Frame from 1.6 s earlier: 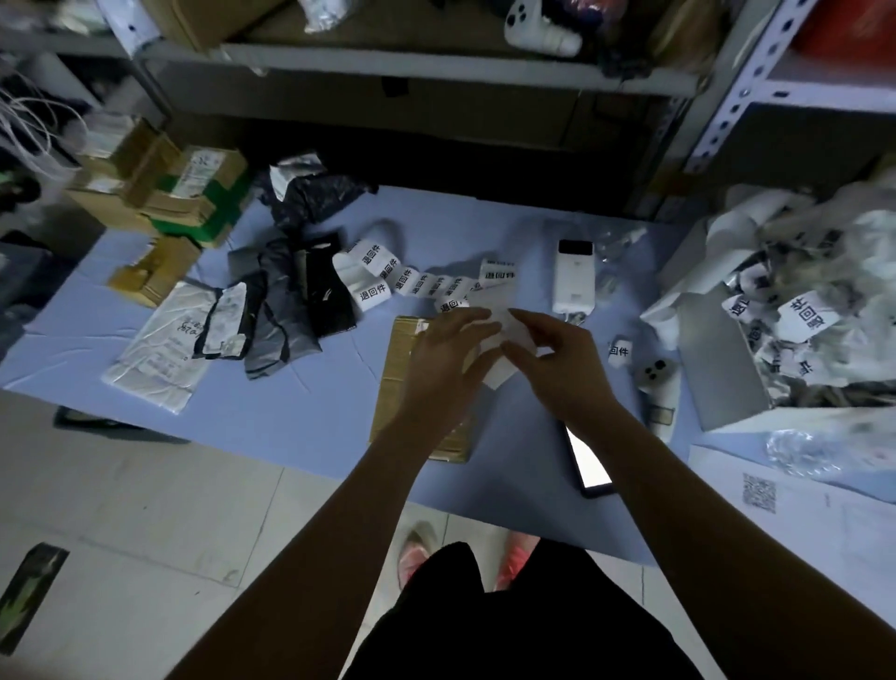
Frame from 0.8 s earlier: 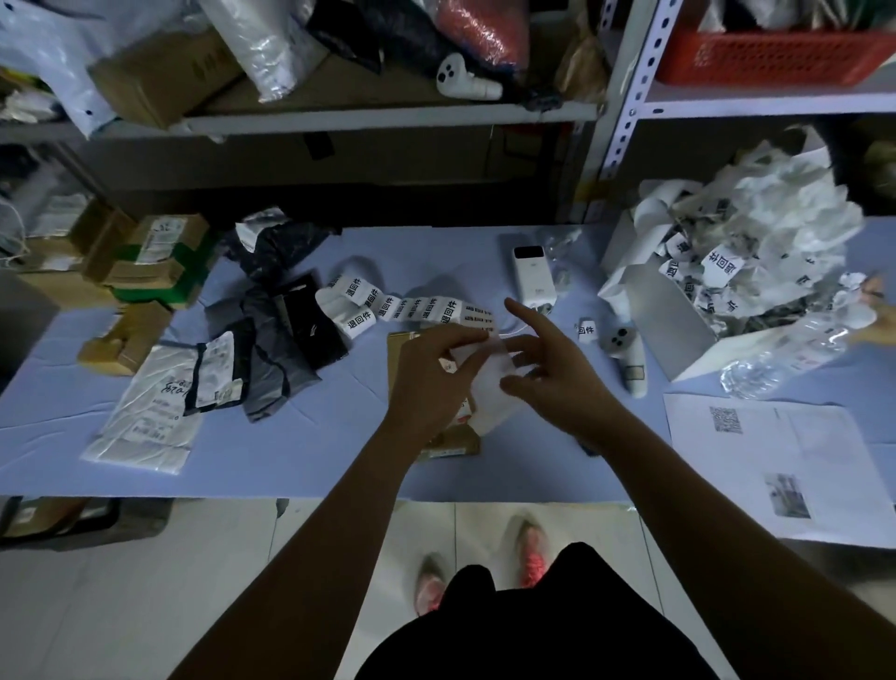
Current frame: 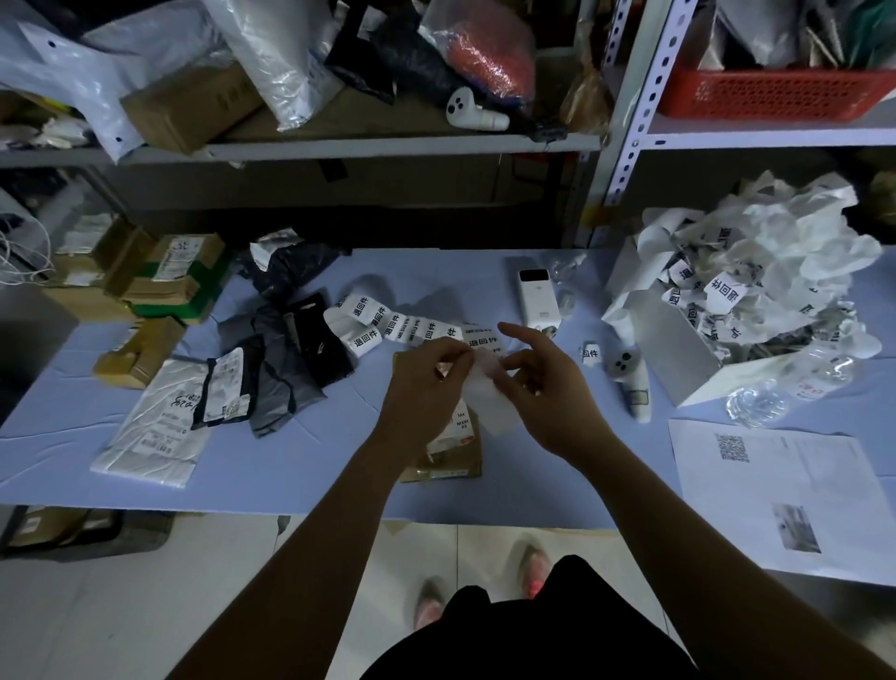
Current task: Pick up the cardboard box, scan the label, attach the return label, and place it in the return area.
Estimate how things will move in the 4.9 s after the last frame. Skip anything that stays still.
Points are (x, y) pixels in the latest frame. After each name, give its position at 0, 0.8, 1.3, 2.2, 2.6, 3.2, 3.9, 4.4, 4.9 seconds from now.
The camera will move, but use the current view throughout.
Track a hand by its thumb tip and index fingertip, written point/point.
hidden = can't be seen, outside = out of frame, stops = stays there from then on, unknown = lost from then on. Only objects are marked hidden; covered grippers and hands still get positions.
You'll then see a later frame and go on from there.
flat brown cardboard box: (442, 421) (442, 421) (442, 421) (418, 410) (204, 449) outside outside (71, 486) (74, 502)
white return label sticker: hidden (446, 355) (440, 413) (424, 446) (224, 495) outside outside (63, 510) (66, 523)
left hand: (465, 355)/(473, 357) (455, 365)/(434, 345) (426, 408)/(426, 406) (418, 448)/(388, 437) (185, 525)/(169, 501) outside outside (39, 519)/(47, 509) (43, 535)/(47, 526)
right hand: (495, 372)/(500, 329) (461, 343)/(471, 324) (453, 416)/(464, 409) (439, 450)/(447, 439) (251, 483)/(251, 461) outside outside (64, 512)/(86, 502) (69, 525)/(86, 518)

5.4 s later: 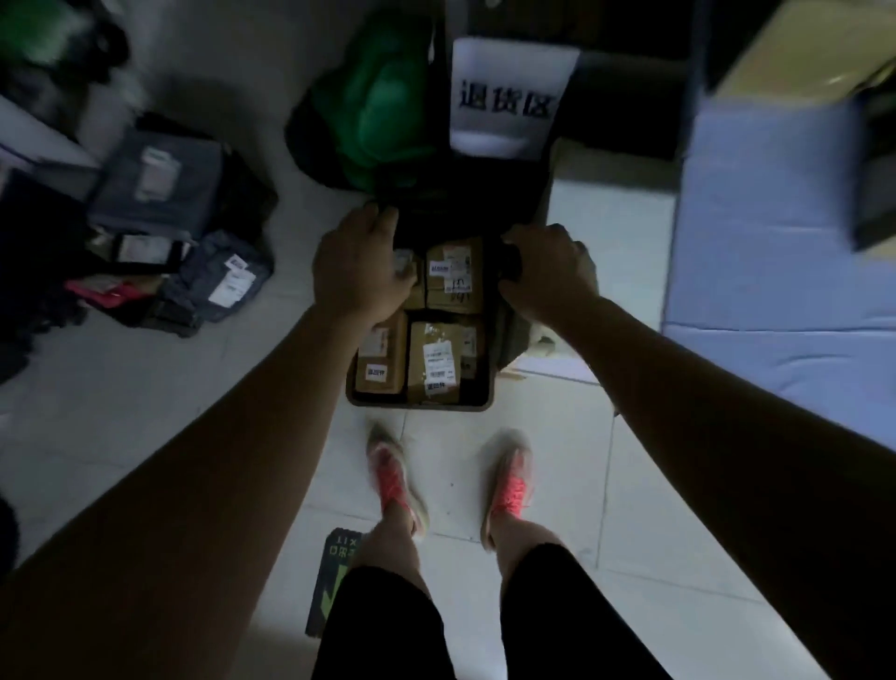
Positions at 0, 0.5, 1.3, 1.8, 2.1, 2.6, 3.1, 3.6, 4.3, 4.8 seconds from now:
left hand: (411, 263)/(390, 210) (892, 237)/outside outside outside outside outside outside outside outside outside
right hand: (505, 280)/(502, 247) outside outside outside outside outside outside outside outside outside

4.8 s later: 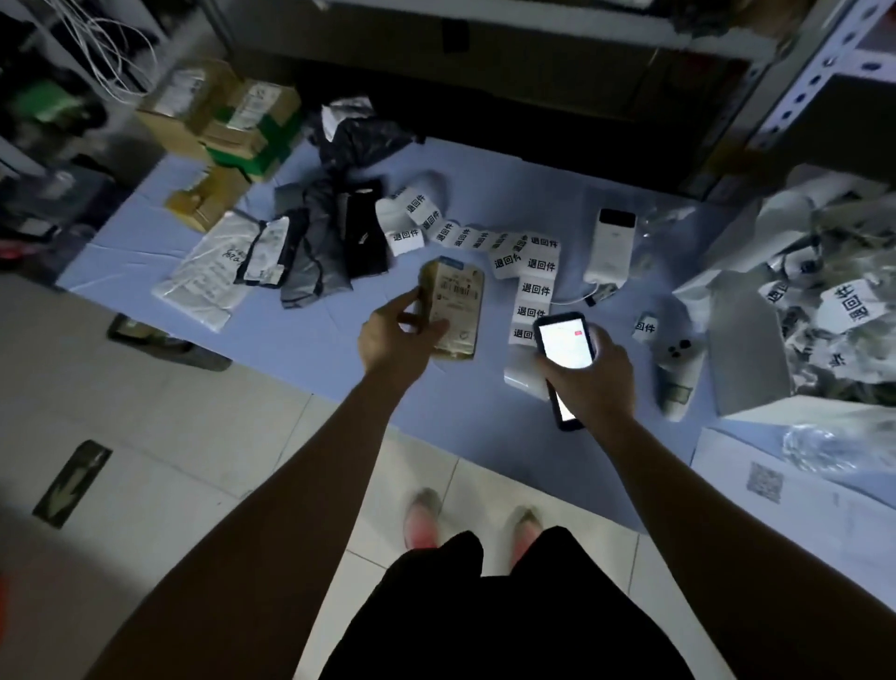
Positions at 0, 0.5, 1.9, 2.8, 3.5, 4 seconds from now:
small box with blue-edged shipping label: (452, 307) (435, 270) (400, 234) (442, 273) (446, 304) (446, 304)
black handheld phone scanner: (570, 369) (546, 359) (467, 362) (564, 400) (606, 386) (607, 395)
left hand: (444, 318)/(417, 285) (427, 282)/(409, 250) (383, 250)/(369, 210) (433, 279)/(415, 255) (499, 346)/(485, 341) (521, 362)/(518, 357)
right hand: (536, 356)/(576, 333) (514, 372)/(554, 307) (456, 370)/(505, 314) (536, 401)/(585, 356) (561, 385)/(604, 362) (540, 371)/(547, 361)

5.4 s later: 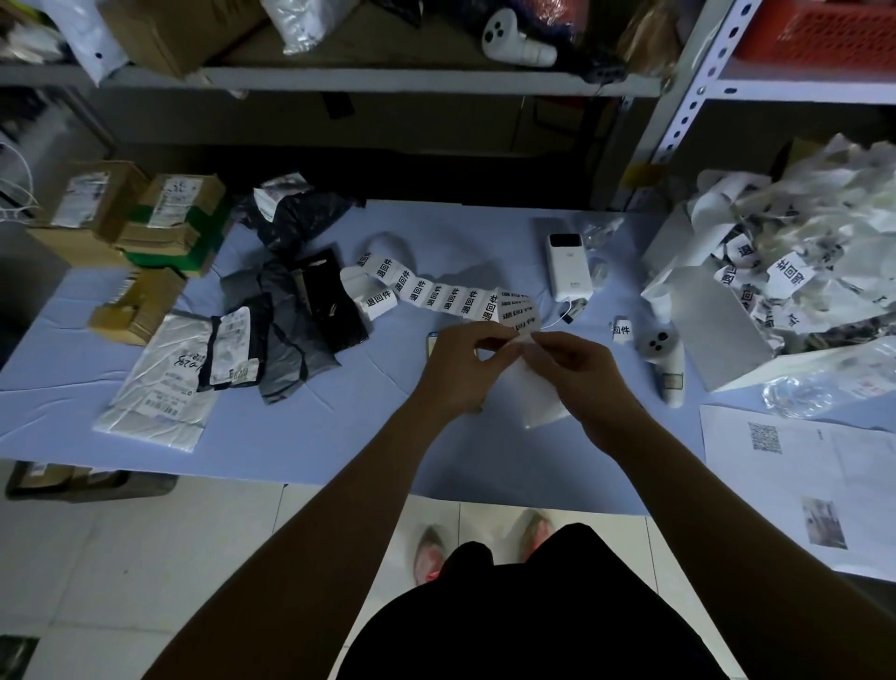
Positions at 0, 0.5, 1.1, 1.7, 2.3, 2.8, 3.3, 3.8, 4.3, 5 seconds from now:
strip of return labels: (455, 299) (457, 304) (459, 299) (457, 298) (459, 298) (457, 299) (454, 301) (468, 285) (459, 291) (459, 291)
white return label sticker: hidden hidden hidden hidden hidden hidden hidden hidden (450, 350) (436, 365)
left hand: (518, 345)/(518, 335) (513, 338)/(517, 324) (523, 344)/(528, 338) (517, 342)/(514, 348) (524, 342)/(524, 329) (515, 344)/(515, 338) (494, 341)/(499, 344) (481, 319)/(476, 316) (438, 329)/(419, 317) (423, 354)/(427, 354)
right hand: (529, 350)/(524, 340) (538, 342)/(527, 335) (535, 342)/(523, 346) (535, 350)/(522, 357) (534, 342)/(525, 340) (529, 338)/(518, 342) (528, 349)/(521, 350) (527, 319)/(525, 328) (470, 342)/(476, 327) (445, 362)/(443, 359)

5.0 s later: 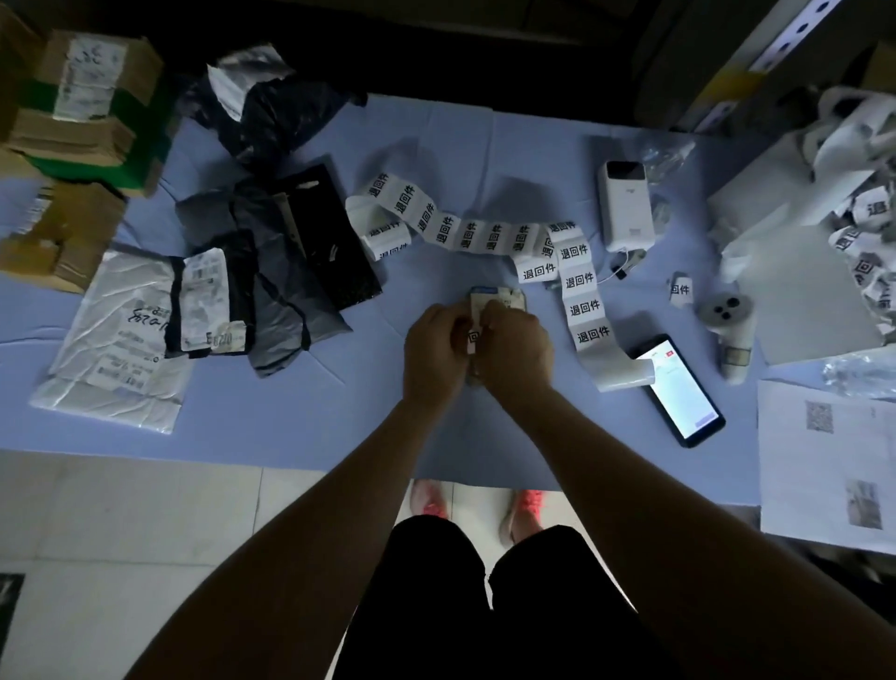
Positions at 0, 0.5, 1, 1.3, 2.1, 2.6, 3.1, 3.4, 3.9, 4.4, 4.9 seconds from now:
small box with blue-edged shipping label: (493, 322) (506, 332) (457, 336) (151, 437) outside outside outside outside hidden hidden hidden
white return label sticker: (476, 336) (504, 343) (442, 344) (180, 426) outside outside outside (6, 324) hidden hidden hidden
left hand: (460, 324)/(465, 324) (496, 330)/(473, 325) (410, 336)/(406, 317) (131, 428)/(125, 397) outside outside outside outside outside outside outside
right hand: (487, 334)/(483, 328) (509, 340)/(519, 334) (464, 333)/(456, 316) (199, 414)/(198, 386) outside outside outside (3, 329)/(21, 322) outside outside outside

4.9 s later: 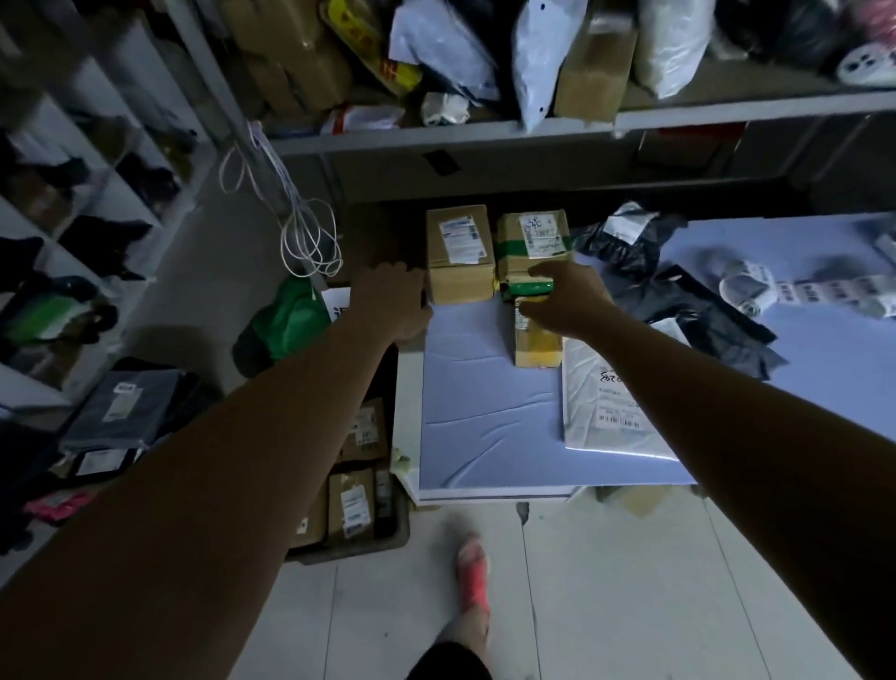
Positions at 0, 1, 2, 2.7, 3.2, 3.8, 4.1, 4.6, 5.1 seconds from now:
large brown cardboard box: (461, 250) (488, 211) outside outside outside outside outside outside outside
left hand: (431, 301)/(414, 284) (477, 234)/(462, 233) outside outside outside outside outside outside outside
right hand: (517, 300)/(529, 273) (498, 239)/(510, 232) outside outside outside outside outside outside outside

